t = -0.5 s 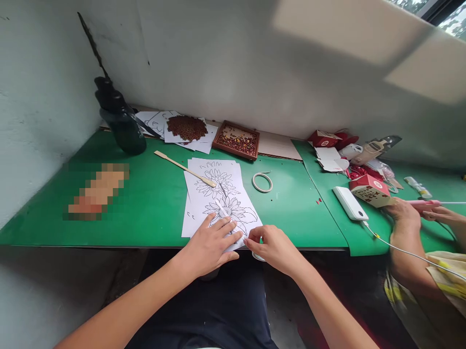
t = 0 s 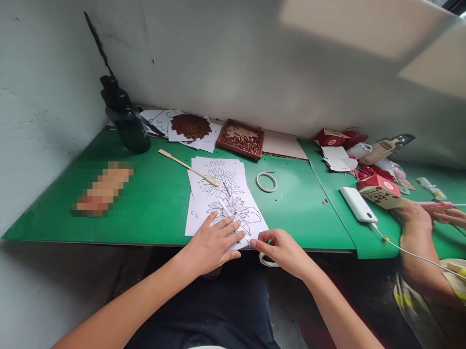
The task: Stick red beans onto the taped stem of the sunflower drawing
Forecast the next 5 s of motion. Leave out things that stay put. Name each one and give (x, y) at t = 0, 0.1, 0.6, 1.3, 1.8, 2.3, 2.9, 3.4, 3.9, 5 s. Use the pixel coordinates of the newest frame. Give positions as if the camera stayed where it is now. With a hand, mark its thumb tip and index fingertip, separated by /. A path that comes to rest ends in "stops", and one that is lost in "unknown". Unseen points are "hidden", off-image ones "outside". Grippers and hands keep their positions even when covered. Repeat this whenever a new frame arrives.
white double-sided tape roll: (269, 260) (268, 257) (261, 251) (263, 248) (263, 249) (261, 247) (261, 255) (252, 266) (255, 276) (251, 274)
left hand: (240, 252)/(245, 232) (240, 252)/(244, 231) (240, 245)/(245, 234) (243, 239)/(242, 236) (242, 240)/(242, 235) (241, 240)/(243, 234) (241, 240)/(243, 235) (241, 242)/(242, 234) (240, 244)/(239, 237) (238, 250)/(245, 236)
right hand: (250, 239)/(264, 253) (250, 238)/(265, 252) (249, 234)/(259, 248) (249, 230)/(261, 241) (247, 227)/(258, 239) (247, 223)/(255, 235) (252, 236)/(267, 246) (249, 240)/(256, 246) (249, 244)/(258, 255) (250, 239)/(253, 247)

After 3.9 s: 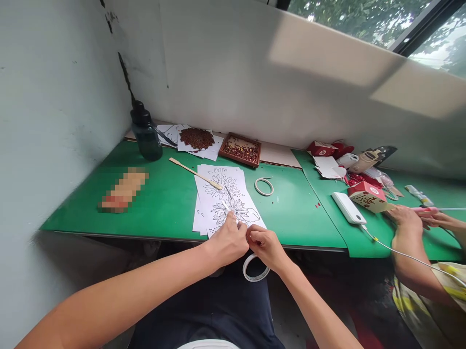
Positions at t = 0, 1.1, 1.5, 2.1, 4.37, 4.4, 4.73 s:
left hand: (242, 240)/(241, 234) (241, 244)/(246, 233) (247, 244)/(247, 231) (244, 243)/(248, 233) (144, 184)/(124, 175) (143, 185)/(123, 178) (143, 184)/(127, 175)

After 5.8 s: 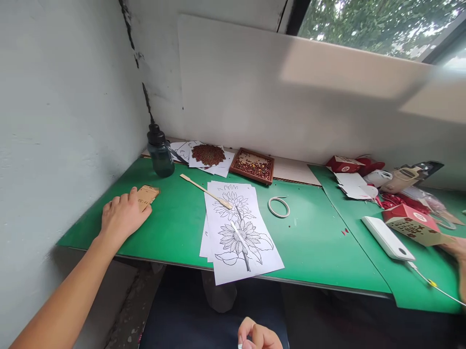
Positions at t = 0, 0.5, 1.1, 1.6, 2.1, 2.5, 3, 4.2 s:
white double-sided tape roll: hidden (280, 328) (291, 258) (283, 268) (252, 269) (251, 221) (251, 232) (258, 242)
sunflower drawing sheets: (240, 228) (240, 228) (240, 228) (240, 228) (229, 222) stops
left hand: (148, 205)/(133, 189) (150, 204)/(135, 189) (159, 205)/(143, 185) (219, 237)/(223, 219) (221, 235)/(225, 213) (221, 227)/(222, 212) (213, 216)/(217, 210) (229, 220)/(230, 213)

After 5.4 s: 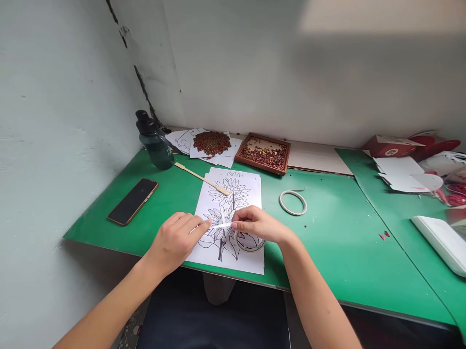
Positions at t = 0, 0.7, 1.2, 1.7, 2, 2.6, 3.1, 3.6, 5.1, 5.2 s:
white double-sided tape roll: (250, 238) (251, 235) (254, 233) (252, 235) (251, 234) (258, 287) (314, 235) hidden (326, 230) (326, 230)
left hand: (201, 227)/(211, 226) (216, 222)/(220, 221) (210, 222)/(213, 223) (205, 221)/(209, 224) (204, 221)/(208, 223) (203, 259)/(208, 263) (195, 264)/(198, 262) (193, 229)/(197, 227) (212, 183)/(215, 185) (212, 182)/(215, 185)
right hand: (230, 225)/(237, 232) (235, 221)/(238, 228) (236, 216)/(242, 225) (234, 221)/(244, 227) (233, 221)/(240, 226) (240, 265)/(258, 282) (323, 214)/(315, 217) unknown

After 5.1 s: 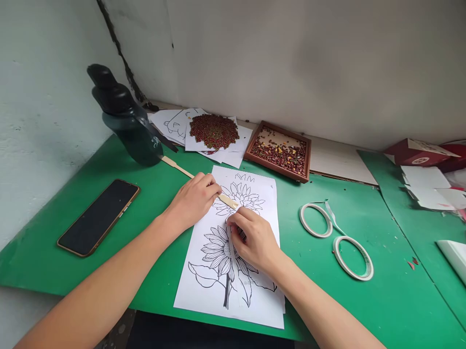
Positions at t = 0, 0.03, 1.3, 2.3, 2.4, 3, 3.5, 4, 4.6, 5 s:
flat bamboo stick: (199, 182) (199, 182) (203, 173) (217, 123) (218, 118) stops
left hand: (216, 192)/(220, 194) (216, 191)/(219, 194) (222, 217)/(229, 217) (233, 129)/(242, 97) (243, 149)/(256, 130) (219, 201)/(228, 202) (222, 210)/(230, 208) (223, 211)/(230, 209) (227, 217)/(233, 211) (227, 213)/(228, 212)

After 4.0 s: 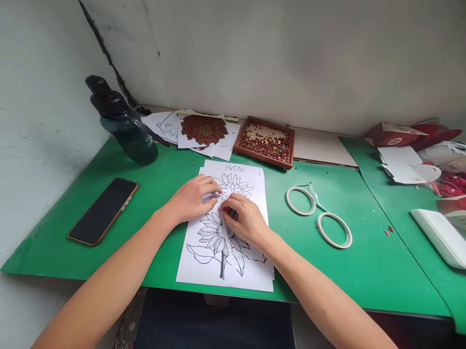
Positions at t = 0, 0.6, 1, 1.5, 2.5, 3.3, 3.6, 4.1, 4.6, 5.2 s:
left hand: (215, 198)/(222, 195) (219, 203)/(224, 197) (219, 199)/(220, 198) (218, 200)/(216, 201) stops
right hand: (226, 211)/(221, 213) (225, 210)/(220, 212) (224, 210)/(220, 212) (225, 210)/(220, 213) (223, 209)/(218, 212) (225, 213)/(219, 216) (228, 224)/(222, 231) (233, 239)/(227, 248) (231, 233)/(225, 240) (230, 232)/(223, 237)

